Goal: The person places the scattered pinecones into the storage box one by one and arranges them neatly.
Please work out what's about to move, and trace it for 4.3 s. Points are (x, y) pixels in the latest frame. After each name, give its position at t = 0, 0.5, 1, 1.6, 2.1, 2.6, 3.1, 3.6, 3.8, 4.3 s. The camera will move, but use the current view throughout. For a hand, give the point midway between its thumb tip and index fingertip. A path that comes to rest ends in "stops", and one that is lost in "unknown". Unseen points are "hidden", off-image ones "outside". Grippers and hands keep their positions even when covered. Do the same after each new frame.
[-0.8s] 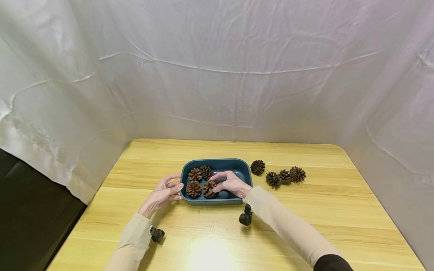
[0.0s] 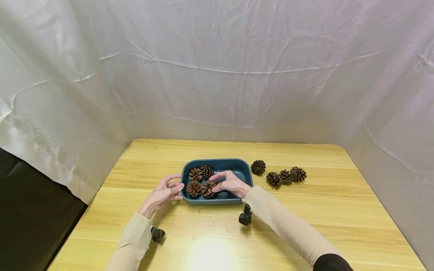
right hand: (211, 185) (212, 185) (212, 184) (214, 182) (215, 181) (222, 176) (233, 172) (258, 171) (270, 172) (282, 176)

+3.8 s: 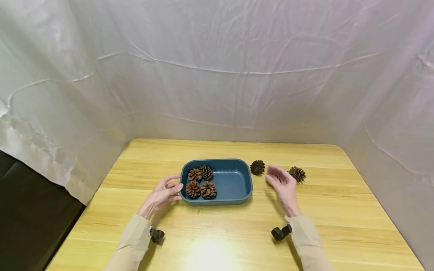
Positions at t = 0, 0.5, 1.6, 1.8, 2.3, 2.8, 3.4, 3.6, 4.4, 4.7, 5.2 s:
right hand: (270, 172) (281, 176) (279, 178) (278, 178) (275, 178) stops

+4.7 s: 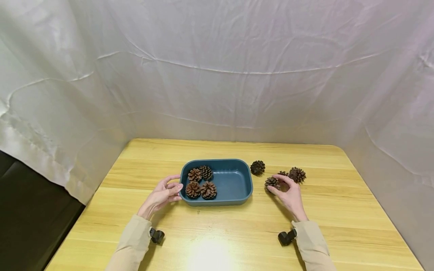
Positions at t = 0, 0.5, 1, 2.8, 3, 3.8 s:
brown pinecone: (273, 184) (273, 184) (274, 183) (263, 165) (260, 163) (252, 158)
right hand: (271, 181) (272, 181) (273, 179) (262, 162) (261, 160) (253, 155)

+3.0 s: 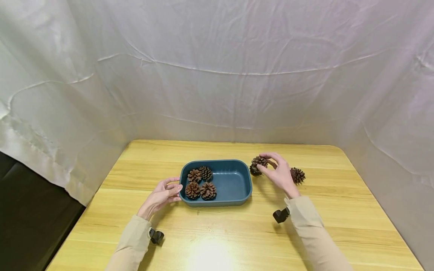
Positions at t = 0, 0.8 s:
brown pinecone: (259, 163) (252, 159)
right hand: (260, 160) (252, 156)

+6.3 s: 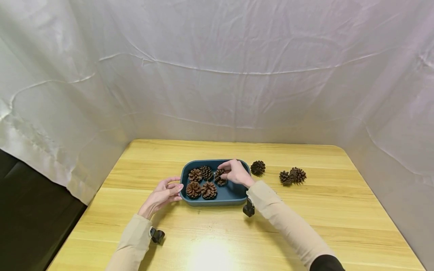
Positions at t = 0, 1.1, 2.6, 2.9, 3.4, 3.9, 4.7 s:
right hand: (220, 173) (224, 170) (224, 171) (224, 170) (226, 170) (227, 168) (238, 166)

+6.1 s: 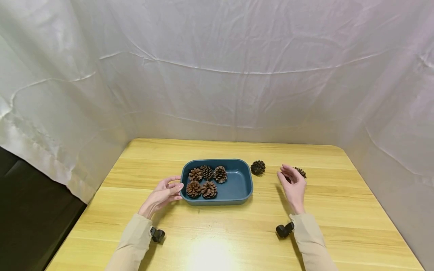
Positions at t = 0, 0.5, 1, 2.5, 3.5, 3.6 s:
right hand: (281, 169) (287, 171) (284, 173) (281, 177) stops

